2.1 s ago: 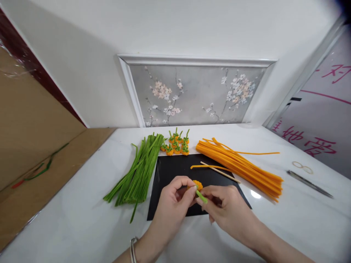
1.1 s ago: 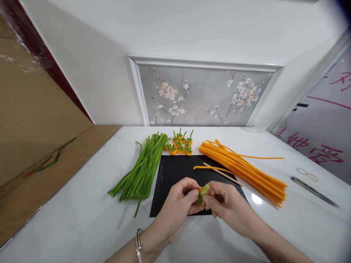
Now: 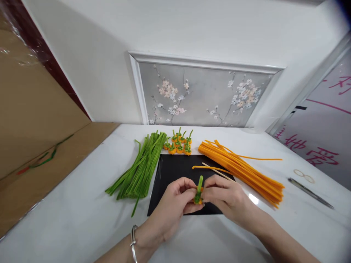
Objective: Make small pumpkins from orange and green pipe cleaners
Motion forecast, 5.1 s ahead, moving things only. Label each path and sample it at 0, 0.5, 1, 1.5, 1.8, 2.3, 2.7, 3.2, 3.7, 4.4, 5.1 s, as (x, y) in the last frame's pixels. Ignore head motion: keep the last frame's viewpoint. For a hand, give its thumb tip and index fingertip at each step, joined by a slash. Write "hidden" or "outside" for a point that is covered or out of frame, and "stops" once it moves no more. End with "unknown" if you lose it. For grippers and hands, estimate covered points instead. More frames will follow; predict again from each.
orange pipe cleaner pumpkin with green stem: (199, 197) (201, 194) (201, 186) (204, 197) (201, 202) (197, 186) (202, 186) (204, 192) (200, 186) (199, 183) (203, 185)
left hand: (202, 190)/(197, 192) (206, 190)/(199, 192) (196, 188)/(198, 190) (207, 188)/(201, 191) (208, 191)/(201, 193) (197, 184)/(195, 186) (197, 191)/(203, 195) (204, 190)/(202, 192) (201, 182)/(196, 185) (197, 184)/(195, 186) (198, 190)/(202, 194)
right hand: (208, 194)/(201, 202) (213, 192)/(202, 198) (210, 189)/(207, 193) (211, 188)/(207, 197) (215, 203)/(203, 203) (210, 187)/(207, 191) (207, 190)/(206, 197) (217, 188)/(205, 193) (203, 195)/(204, 199) (200, 194)/(201, 202) (209, 193)/(210, 200)

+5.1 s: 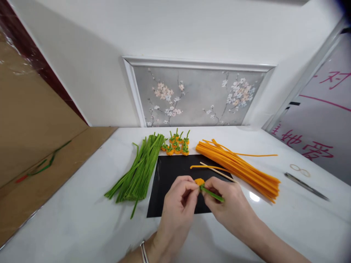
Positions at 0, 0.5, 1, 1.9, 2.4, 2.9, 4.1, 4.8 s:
orange pipe cleaner pumpkin with green stem: (200, 185) (198, 185) (198, 185) (201, 197) (200, 195) (200, 194) (200, 197) (198, 187)
left hand: (196, 189)/(200, 193) (199, 186)/(198, 180) (203, 190)/(199, 182) (206, 202)/(206, 197) (206, 201)/(206, 197) (208, 201)/(201, 197) (199, 196)/(199, 200) (200, 183)/(201, 184)
right hand: (207, 192)/(207, 199) (205, 183)/(203, 186) (201, 186)/(204, 190) (209, 190)/(210, 198) (203, 190)/(210, 199) (203, 188)/(209, 199) (206, 199)/(204, 205) (205, 192)/(203, 192)

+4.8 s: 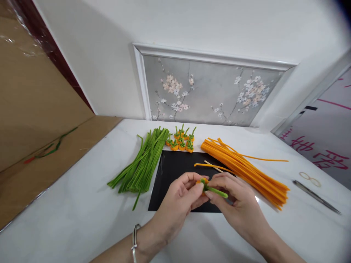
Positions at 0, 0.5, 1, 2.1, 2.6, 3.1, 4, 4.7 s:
orange pipe cleaner pumpkin with green stem: (203, 185) (204, 188) (206, 192) (202, 179) (204, 182) (205, 182) (203, 193) (202, 197)
left hand: (206, 181)/(206, 182) (208, 191)/(210, 184) (209, 188)/(206, 179) (202, 189)/(203, 190) (199, 186)/(205, 188) (201, 184)/(202, 187) (203, 184)/(203, 191) (206, 186)/(204, 191)
right hand: (210, 190)/(208, 190) (213, 189)/(212, 195) (215, 185)/(215, 191) (208, 191)/(204, 192) (213, 191)/(207, 195) (214, 190)/(209, 197) (215, 189)/(207, 195) (211, 190)/(203, 195)

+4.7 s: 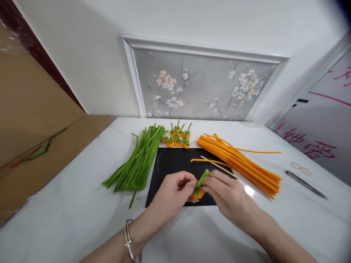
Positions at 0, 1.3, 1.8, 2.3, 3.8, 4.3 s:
orange pipe cleaner pumpkin with green stem: (197, 192) (198, 184) (199, 195) (198, 194) (197, 185) (198, 186)
left hand: (201, 181)/(199, 186) (204, 190)/(200, 178) (201, 190)/(201, 192) (199, 190)/(201, 192) (198, 191)/(201, 174) (198, 187)/(201, 183)
right hand: (206, 185)/(199, 190) (208, 184)/(208, 191) (207, 189)/(202, 196) (208, 190)/(198, 200) (214, 178)/(209, 173) (204, 191)/(202, 188)

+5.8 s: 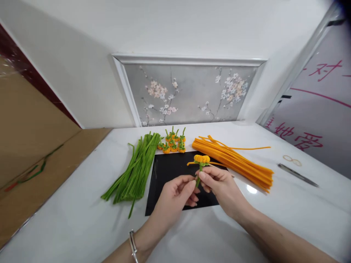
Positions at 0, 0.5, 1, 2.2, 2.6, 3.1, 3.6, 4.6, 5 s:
orange pipe cleaner pumpkin with green stem: (201, 161) (199, 166) (189, 175) (193, 183) (192, 183) (192, 182) (190, 182) (191, 182) (194, 184)
left hand: (198, 181)/(199, 183) (202, 185)/(199, 200) (199, 183)/(196, 201) (195, 191)/(194, 174) (197, 191)/(194, 176) (193, 188)/(194, 175) (189, 187)/(195, 175) (192, 187)/(195, 178) (191, 188)/(198, 181)
right hand: (198, 173)/(201, 183) (194, 177)/(197, 185) (195, 184)/(192, 189) (202, 186)/(197, 178) (201, 183)/(196, 181) (199, 186)/(196, 177) (198, 185)/(192, 183) (199, 183)/(197, 180) (203, 183)/(195, 184)

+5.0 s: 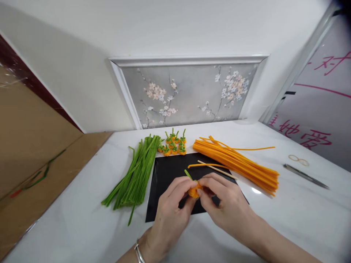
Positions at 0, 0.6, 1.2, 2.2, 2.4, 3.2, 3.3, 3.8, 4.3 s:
orange pipe cleaner pumpkin with green stem: (195, 190) (196, 190) (191, 184) (194, 182) (195, 184) stops
left hand: (192, 194)/(199, 187) (197, 196)/(201, 188) (194, 190)/(195, 178) (192, 181)/(195, 176) (200, 194)/(199, 176) (194, 195)/(192, 169) (194, 197)/(192, 170) (194, 193)/(194, 177) (199, 197)/(195, 181)
right hand: (204, 189)/(196, 190) (204, 188)/(200, 193) (201, 183)/(199, 185) (201, 182)/(197, 174) (202, 190)/(195, 178) (200, 197)/(196, 178) (198, 196)/(195, 180) (202, 190)/(197, 172) (194, 193)/(196, 197)

